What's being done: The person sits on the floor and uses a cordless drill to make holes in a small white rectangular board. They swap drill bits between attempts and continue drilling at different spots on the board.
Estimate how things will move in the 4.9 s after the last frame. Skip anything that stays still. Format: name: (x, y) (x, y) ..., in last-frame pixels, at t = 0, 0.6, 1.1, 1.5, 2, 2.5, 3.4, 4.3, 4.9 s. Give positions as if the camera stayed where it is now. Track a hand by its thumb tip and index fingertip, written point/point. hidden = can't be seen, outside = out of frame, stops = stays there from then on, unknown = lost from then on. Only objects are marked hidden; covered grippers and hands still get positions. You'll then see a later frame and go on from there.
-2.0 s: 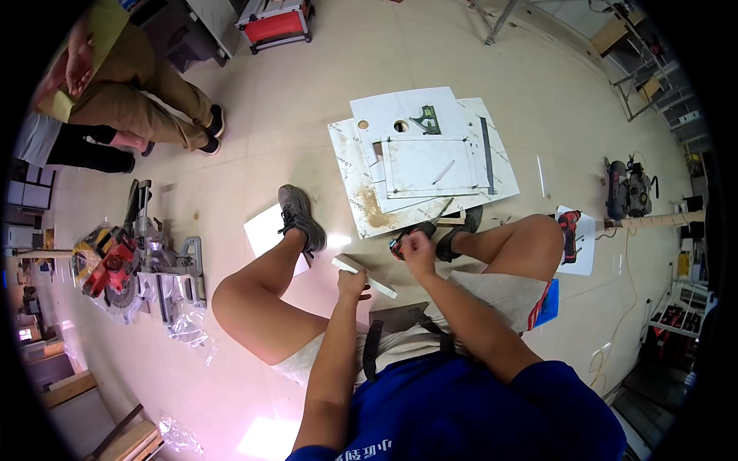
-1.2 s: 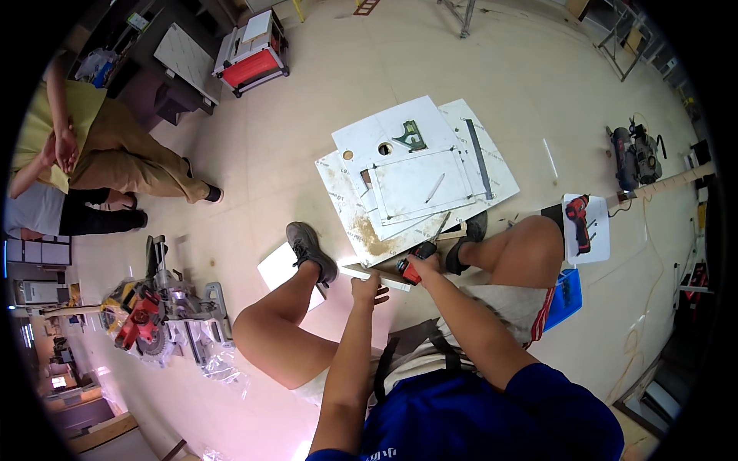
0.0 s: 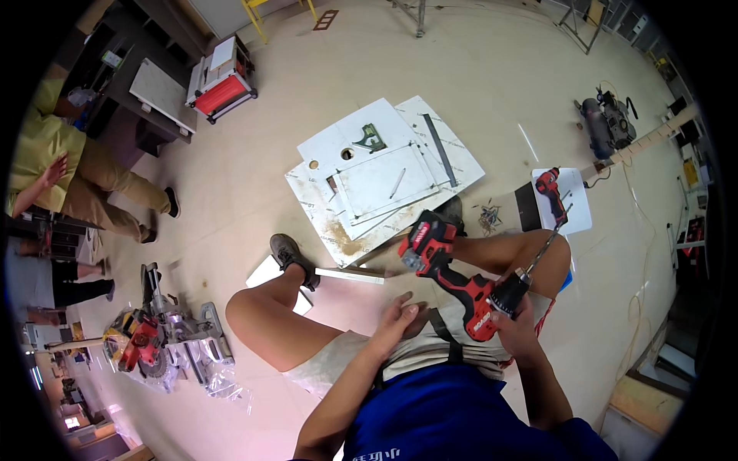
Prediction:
red and black cordless drill: (464, 286) (343, 341) (339, 347) (342, 348) (334, 352) (344, 343) (325, 348) (318, 347) (316, 344)
steel twist drill bit: (544, 248) (468, 285) (490, 319) (477, 316) (472, 304) (459, 324) (431, 311) (417, 331) (533, 219)
left hand: (413, 306)/(414, 298) (352, 340)/(343, 325) (330, 339)/(324, 324) (332, 337)/(328, 326) (337, 356)/(341, 339) (324, 326)/(326, 321) (299, 336)/(307, 329) stops
right hand: (490, 315)/(500, 285) (406, 326)/(414, 328) (412, 356)/(433, 341) (410, 358)/(420, 343) (399, 336)/(410, 337) (412, 374)/(416, 343) (393, 346)/(378, 298) (381, 377)/(365, 323) (509, 221)/(501, 201)

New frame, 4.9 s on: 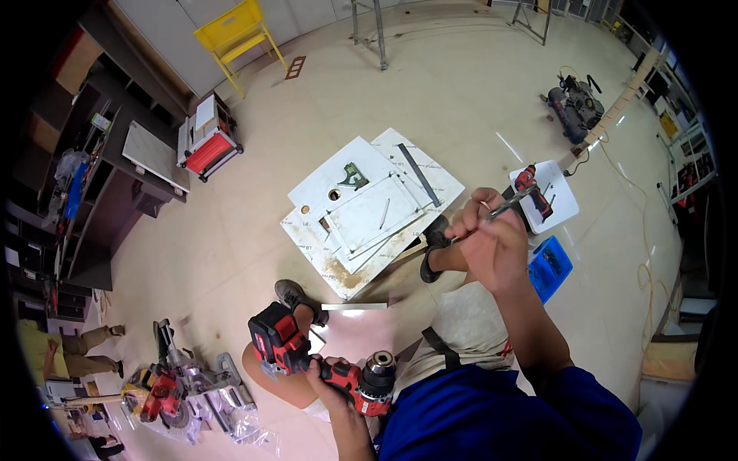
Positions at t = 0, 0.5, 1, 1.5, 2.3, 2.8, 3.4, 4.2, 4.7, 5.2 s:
red and black cordless drill: (329, 369) (291, 313) (293, 289) (309, 301) (338, 313) (300, 341) (304, 318) hidden hidden hidden
steel twist drill bit: (494, 214) (381, 246) (368, 204) stops
long steel masonry drill bit: (547, 189) (547, 189) (547, 189) (547, 189) (547, 189) (547, 189) (547, 189) (547, 189) (555, 179) (572, 168)
thin dark drill bit: (551, 199) (551, 199) (551, 199) (551, 199) (551, 199) (551, 199) (551, 199) (553, 195) (547, 216) (547, 216)
left hand: (308, 362)/(317, 357) (277, 302)/(287, 301) (280, 278)/(287, 279) (293, 290)/(311, 292) (340, 331)/(335, 298) (317, 373)/(299, 342) (304, 360)/(302, 347) (399, 245)/(389, 236) (400, 238)/(390, 228) (395, 254)/(383, 243)
right hand: (477, 223)/(466, 206) (381, 254)/(381, 259) (371, 219)/(378, 213) (330, 326)/(334, 300) (359, 328)/(363, 298) (449, 315)/(431, 298) (509, 264)/(514, 252) (542, 201)/(545, 204) (545, 193)/(548, 197) (567, 174)/(567, 179)

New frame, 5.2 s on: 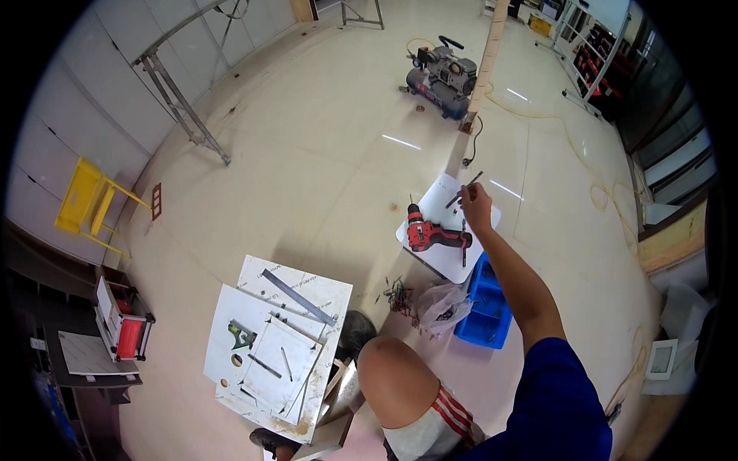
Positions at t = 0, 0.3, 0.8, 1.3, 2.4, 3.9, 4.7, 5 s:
long steel masonry drill bit: (465, 190) (429, 280) outside hidden hidden hidden hidden hidden
left hand: (305, 433)/(291, 420) outside outside outside outside outside unknown
right hand: (462, 189)/(465, 194) (429, 252)/(424, 246) outside outside outside unknown

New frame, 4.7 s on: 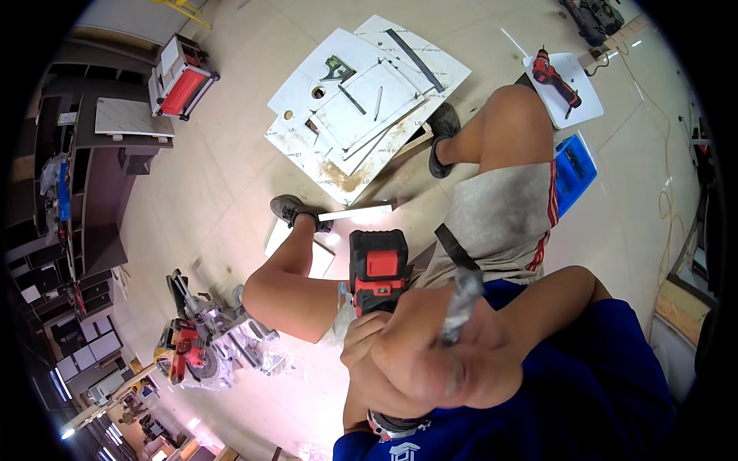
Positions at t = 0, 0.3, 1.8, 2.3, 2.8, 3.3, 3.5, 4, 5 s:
red and black cordless drill: hidden hidden (364, 349) (364, 346) (362, 350) (353, 340) (359, 337) (364, 327) (387, 345)
long steel masonry drill bit: (459, 309) (479, 266) (521, 332) (503, 309) (609, 167) (428, 290) (424, 275) (422, 369) (359, 294)
right hand: (494, 357)/(453, 397) (468, 311)/(436, 374) (459, 401)/(447, 373) (446, 392)/(440, 356) (553, 331)/(531, 292) (422, 382)/(388, 300) (434, 380)/(391, 306) (426, 429)/(385, 381) (395, 356)/(385, 322)

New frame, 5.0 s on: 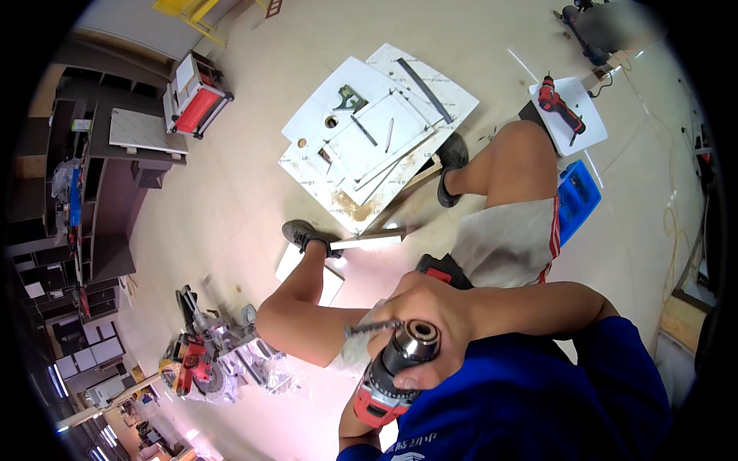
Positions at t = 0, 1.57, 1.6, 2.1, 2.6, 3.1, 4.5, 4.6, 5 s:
red and black cordless drill: (394, 371) (347, 350) (345, 347) (353, 320) (388, 293) (400, 313) (400, 318) stops
long steel masonry drill bit: (371, 327) (481, 374) (477, 379) (385, 175) (376, 168) (368, 191) (378, 206) stops
left hand: (422, 347)/(410, 319) (381, 333)/(403, 313) (379, 337)/(401, 317) (382, 341)/(396, 312) (413, 284)/(405, 275) (418, 291)/(404, 287) (425, 286)/(419, 285) stops
right hand: (402, 382)/(393, 352) (430, 443)/(381, 362) (417, 434)/(374, 358) (365, 177)/(359, 239) (385, 182)/(359, 217) (364, 208)/(380, 241) (373, 230)/(378, 263) stops

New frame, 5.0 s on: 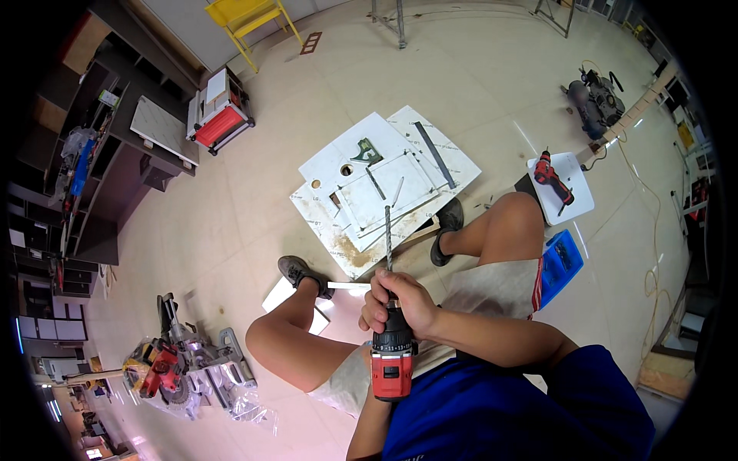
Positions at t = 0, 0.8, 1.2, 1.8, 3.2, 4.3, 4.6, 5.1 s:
red and black cordless drill: (392, 353) (392, 351) (393, 351) (400, 349) (407, 380) (386, 362) (358, 347) (371, 347)
long steel masonry drill bit: (389, 248) (389, 246) (402, 240) (415, 249) (421, 282) (389, 260) (366, 246) (383, 254)
left hand: (414, 333)/(408, 331) (412, 339)/(407, 334) (412, 344)/(406, 335) (412, 349)/(405, 347) (421, 357)/(416, 344) (411, 357)/(408, 347) (390, 350)/(388, 341) (399, 351)/(395, 348)
right hand: (381, 270)/(386, 297) (383, 266)/(389, 297) (399, 251)/(395, 287) (394, 268)/(404, 290) (391, 322)/(416, 341) (393, 290)/(374, 296) (398, 319)/(379, 295) (391, 338)/(372, 328)

